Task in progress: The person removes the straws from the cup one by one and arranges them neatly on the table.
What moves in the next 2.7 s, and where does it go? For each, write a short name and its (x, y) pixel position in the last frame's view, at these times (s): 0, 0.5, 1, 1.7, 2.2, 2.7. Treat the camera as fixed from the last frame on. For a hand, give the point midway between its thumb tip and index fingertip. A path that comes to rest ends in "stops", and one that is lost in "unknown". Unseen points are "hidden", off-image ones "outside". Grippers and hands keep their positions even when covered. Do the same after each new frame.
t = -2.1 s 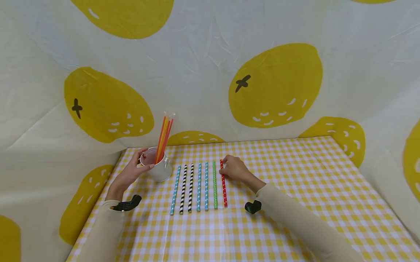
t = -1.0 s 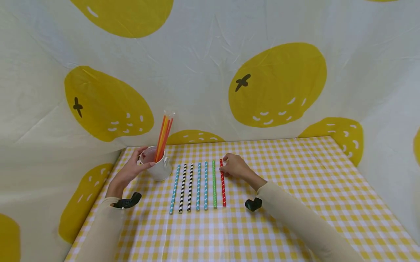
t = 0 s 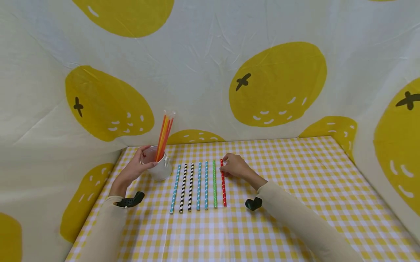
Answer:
right hand: (226, 166) (224, 159) (200, 153) (171, 146) stops

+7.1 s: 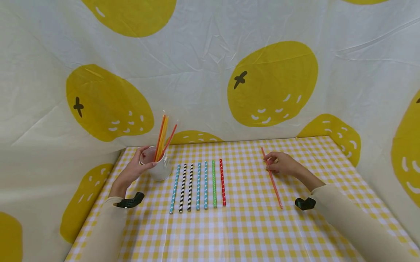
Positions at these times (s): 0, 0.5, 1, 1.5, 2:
right hand: (270, 164) (269, 165) (270, 162) (267, 154) (254, 150)

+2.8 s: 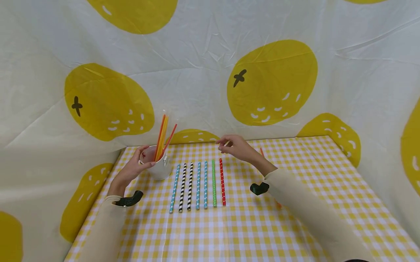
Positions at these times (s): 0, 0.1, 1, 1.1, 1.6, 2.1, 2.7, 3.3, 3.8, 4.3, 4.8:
red plastic straw: (167, 143) (167, 143) (167, 143) (167, 143) (168, 144) (171, 143) (180, 138) (197, 136) (216, 147) (232, 155) (243, 156)
right hand: (221, 147) (216, 147) (183, 144) (180, 145) (172, 145) (177, 142) (193, 133) (212, 128) (223, 131) (232, 137) (244, 140)

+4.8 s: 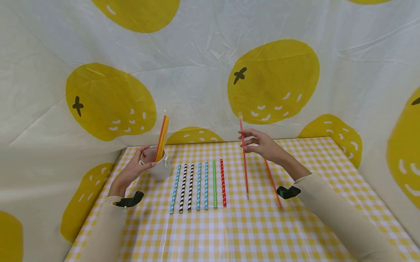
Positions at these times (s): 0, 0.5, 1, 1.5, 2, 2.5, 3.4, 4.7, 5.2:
red plastic straw: (244, 156) (250, 161) (260, 164) (273, 167) (281, 174) (281, 176) stops
right hand: (245, 141) (250, 144) (257, 147) (268, 148) (277, 154) (277, 161) (276, 162) (274, 153) (261, 148)

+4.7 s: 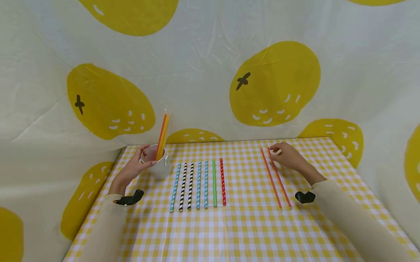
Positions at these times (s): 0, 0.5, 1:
right hand: (274, 153) (261, 148) (242, 143)

